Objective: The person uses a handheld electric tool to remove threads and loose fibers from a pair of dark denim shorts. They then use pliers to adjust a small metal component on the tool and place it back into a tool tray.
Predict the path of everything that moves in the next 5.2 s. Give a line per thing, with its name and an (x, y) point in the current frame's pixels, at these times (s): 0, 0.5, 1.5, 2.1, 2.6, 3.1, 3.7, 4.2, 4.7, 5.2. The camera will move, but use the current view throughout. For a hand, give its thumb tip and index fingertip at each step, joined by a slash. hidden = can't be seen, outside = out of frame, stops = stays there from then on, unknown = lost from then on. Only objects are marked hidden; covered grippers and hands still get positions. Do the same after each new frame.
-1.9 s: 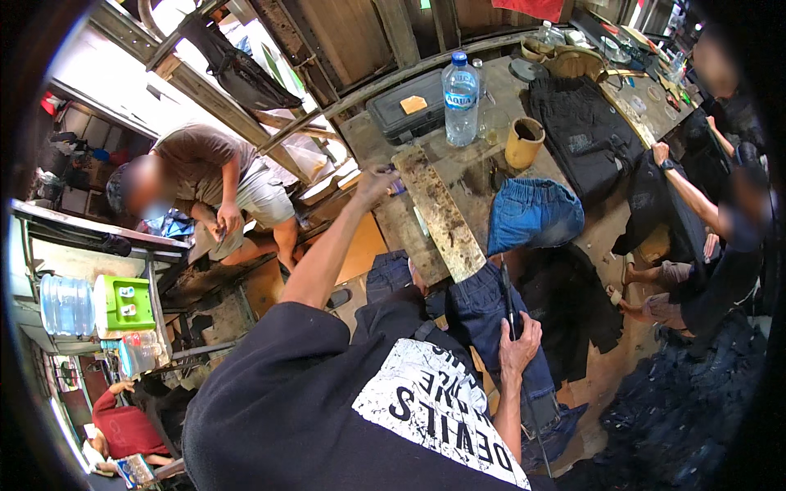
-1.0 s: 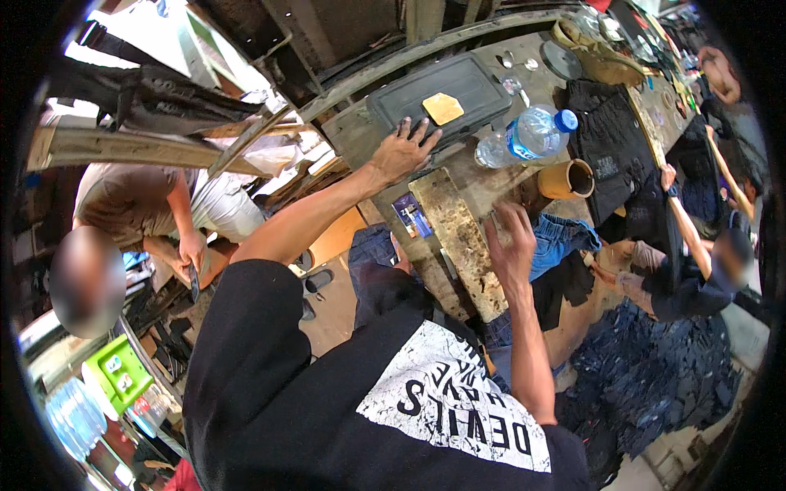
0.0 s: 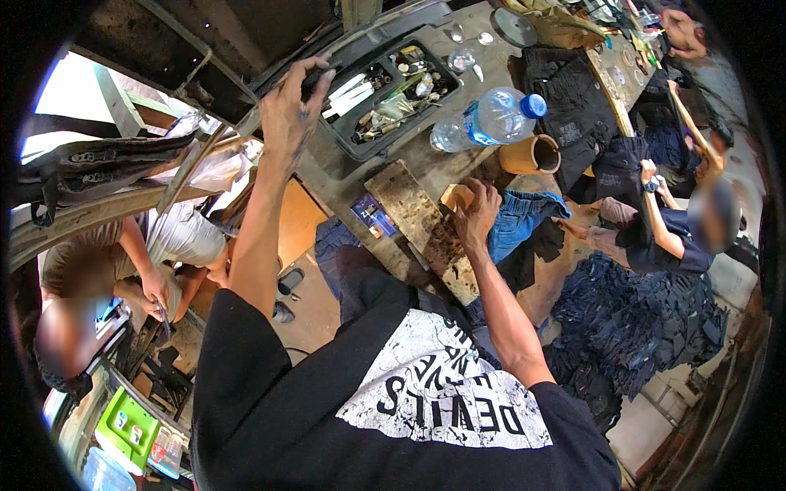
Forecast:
dark gray toolbox lid: (365, 52) (341, 43) hidden hidden hidden hidden hidden hidden hidden hidden
thin metal pin: hidden hidden hidden hidden hidden (379, 144) (328, 151) (329, 149) (321, 151) (323, 148)
left hand: (332, 77)/(321, 63) (301, 49)/(287, 46) (343, 124)/(338, 114) (322, 161)/(316, 155) (334, 175)/(328, 167) (371, 151)/(371, 143) (332, 154)/(327, 155) (333, 152)/(326, 153) (325, 152)/(323, 149) (327, 150)/(322, 147)
right hand: (463, 191)/(469, 182) (401, 131)/(402, 119) (407, 142)/(398, 123) (390, 142)/(385, 137) (391, 141)/(387, 135) (384, 151)/(383, 145) (379, 137)/(377, 129) (367, 143)/(370, 133) (398, 115)/(392, 107) (394, 110)/(384, 104)

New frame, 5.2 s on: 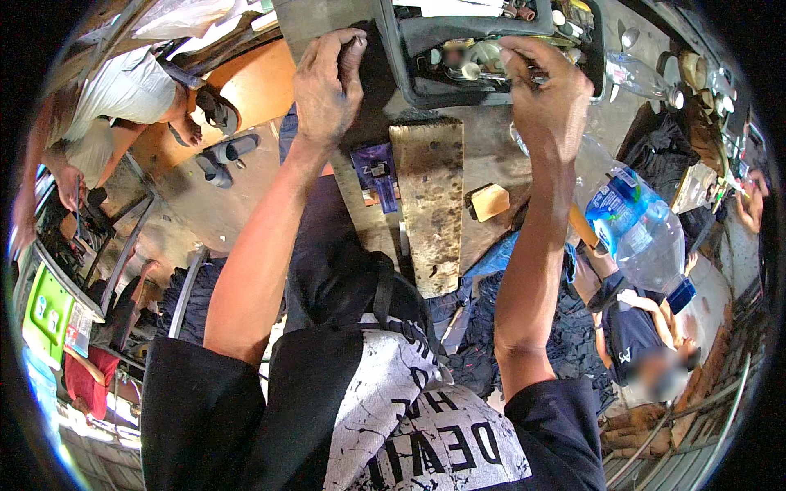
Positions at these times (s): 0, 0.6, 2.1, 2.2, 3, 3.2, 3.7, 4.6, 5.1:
thin metal pin: (359, 37) (362, 37) (366, 42) (367, 42) (369, 37) stops
right hand: (509, 58)/(503, 39) (497, 62)/(502, 46) (540, 83)/(531, 69) (538, 84)/(530, 70) (514, 97)/(503, 82) (519, 96)/(510, 79) (526, 93)/(509, 77) (515, 76)/(512, 63) (516, 90)/(513, 67)

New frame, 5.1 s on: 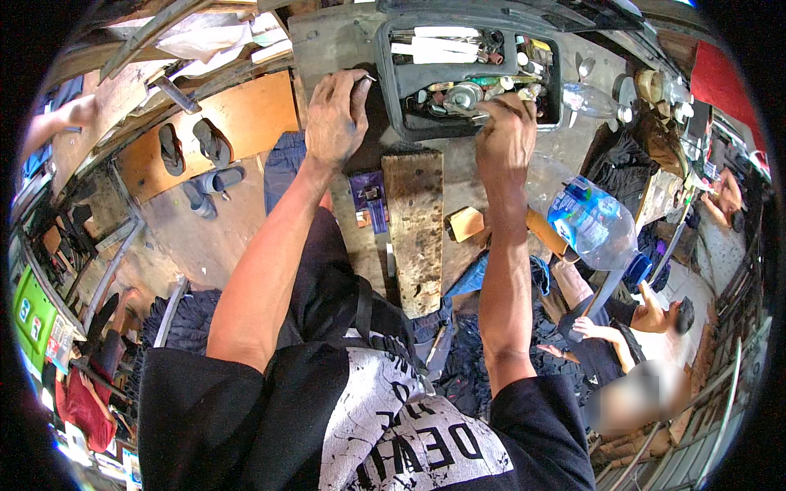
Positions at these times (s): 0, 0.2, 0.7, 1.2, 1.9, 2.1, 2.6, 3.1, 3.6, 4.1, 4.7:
right hand: (486, 123)/(483, 104) (482, 116)/(476, 103) (465, 124)/(452, 109) (465, 124)/(453, 111) (476, 128)/(461, 115) (478, 119)/(458, 108) (505, 81)/(502, 68) (468, 115)/(464, 104) (486, 131)/(490, 113) (488, 112)/(489, 114) (489, 99)/(502, 92)

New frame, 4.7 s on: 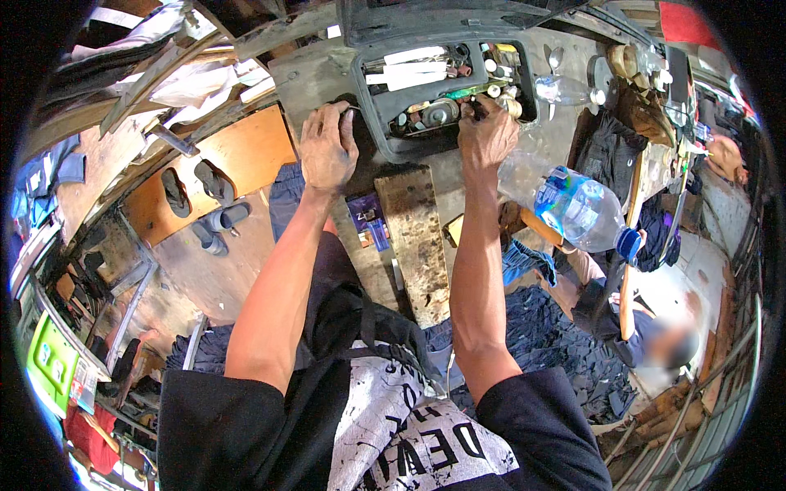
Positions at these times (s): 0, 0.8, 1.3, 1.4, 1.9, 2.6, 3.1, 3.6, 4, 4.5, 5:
right hand: (467, 108)/(478, 98) (463, 106)/(472, 101) (473, 107)/(480, 89) (486, 115)/(489, 93) (474, 115)/(476, 96) (463, 120)/(465, 111) (445, 141)/(444, 123) (463, 128)/(467, 115) (447, 124)/(457, 117) (451, 125)/(455, 117) (446, 127)/(450, 115)

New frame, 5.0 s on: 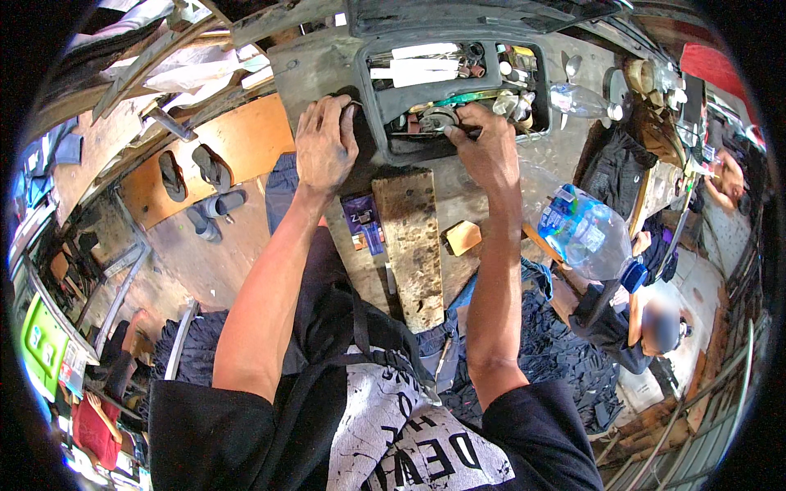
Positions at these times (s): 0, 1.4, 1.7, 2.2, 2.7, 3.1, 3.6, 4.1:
dark gray toolbox lid: (452, 16) (452, 16) (452, 16) (452, 16) (452, 16) (452, 16) (452, 16) (501, 40)
pink-tipped grinding bit: hidden (545, 172) (552, 190) (562, 192) (573, 222) (581, 241) hidden hidden
right hand: (453, 129)/(457, 116) (541, 187)/(576, 151) (544, 206)/(591, 147) (563, 207)/(582, 150) (588, 241)/(598, 185) (601, 261)/(616, 216) (680, 88)/(684, 59) (508, 84)/(523, 33)

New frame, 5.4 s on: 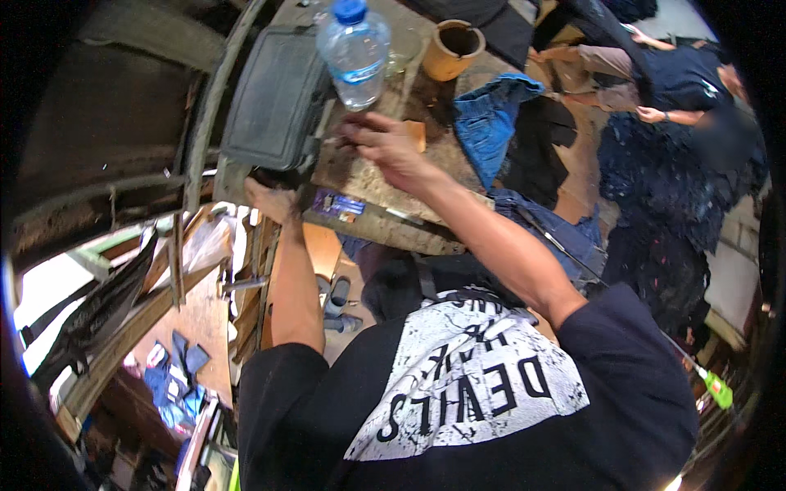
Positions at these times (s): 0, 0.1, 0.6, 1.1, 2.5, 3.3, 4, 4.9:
pink-tipped grinding bit: (344, 134) (373, 139) (609, 259) (661, 337) (604, 320) (640, 294) (664, 285) (664, 283)
thin metal pin: hidden hidden (264, 222) (531, 281) (594, 321) hidden hidden hidden
left hand: (277, 180)/(261, 178) (266, 180)/(254, 178) (273, 211)/(274, 208) (531, 283)/(526, 271) (595, 327)/(592, 320) (636, 300)/(631, 292) (660, 294)/(656, 288) (660, 295)/(654, 291)
right hand: (347, 130)/(340, 120) (384, 137)/(372, 115) (618, 269)/(614, 220) (661, 342)/(673, 318) (598, 326)/(603, 319) (636, 303)/(644, 295) (670, 291)/(672, 282) (665, 286)/(664, 283)

